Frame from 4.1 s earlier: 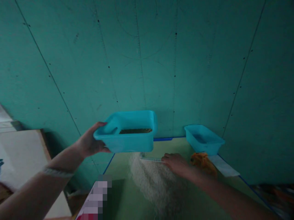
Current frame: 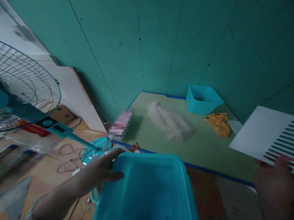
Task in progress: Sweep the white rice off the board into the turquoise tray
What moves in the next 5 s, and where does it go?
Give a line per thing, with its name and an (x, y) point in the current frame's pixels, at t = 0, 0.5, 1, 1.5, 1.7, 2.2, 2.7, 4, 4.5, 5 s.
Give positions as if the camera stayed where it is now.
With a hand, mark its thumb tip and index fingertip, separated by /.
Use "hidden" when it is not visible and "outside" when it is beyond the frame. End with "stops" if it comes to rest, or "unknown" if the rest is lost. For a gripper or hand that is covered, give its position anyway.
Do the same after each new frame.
turquoise plastic tray: (146, 193) (154, 182) (159, 175) (163, 170) (166, 173) (163, 174) (163, 171) (166, 166) (164, 166) (163, 166)
white slotted scraper: hidden (231, 129) (210, 126) (200, 127) (197, 130) (190, 143) (191, 152) (186, 107) (172, 124) (203, 124)
pile of white rice: (171, 123) (171, 123) (171, 123) (171, 123) (168, 121) (164, 127) (163, 128) (163, 132) stops

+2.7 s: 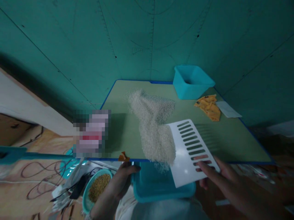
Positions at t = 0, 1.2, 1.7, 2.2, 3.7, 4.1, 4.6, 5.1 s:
turquoise plastic tray: (163, 181) (164, 170) (163, 172) (161, 174) (161, 179) stops
white slotted scraper: (191, 152) (177, 95) (164, 120) (200, 115) (186, 143) (189, 149) (197, 133) (190, 117)
left hand: (141, 169)/(143, 157) (136, 165)/(131, 165) unknown
right hand: (199, 161)/(194, 161) (184, 103)/(184, 107) (179, 133)/(175, 135) (210, 121)/(205, 123) (195, 147)/(190, 151) (198, 157)/(192, 157) (208, 139)/(202, 140) (199, 120)/(198, 120)

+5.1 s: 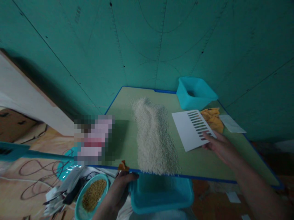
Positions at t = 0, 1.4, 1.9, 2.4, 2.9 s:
turquoise plastic tray: (162, 193) (158, 193) (158, 192) (157, 194) (153, 193)
white slotted scraper: (193, 129) (183, 152) (208, 148) (180, 147) (182, 158)
left hand: (139, 175)/(140, 162) (135, 176)/(137, 164) (136, 175)/(137, 166) (131, 173)/(133, 166) (124, 164)/(126, 163)
right hand: (202, 133)/(201, 132) (194, 157)/(189, 158) (219, 154)/(216, 152) (191, 150)/(188, 150) (192, 162)/(187, 164)

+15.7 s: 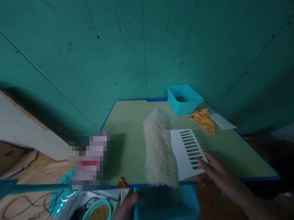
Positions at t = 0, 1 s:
white slotted scraper: (187, 153) (199, 168)
right hand: (197, 158)/(194, 158) (215, 183)/(210, 177)

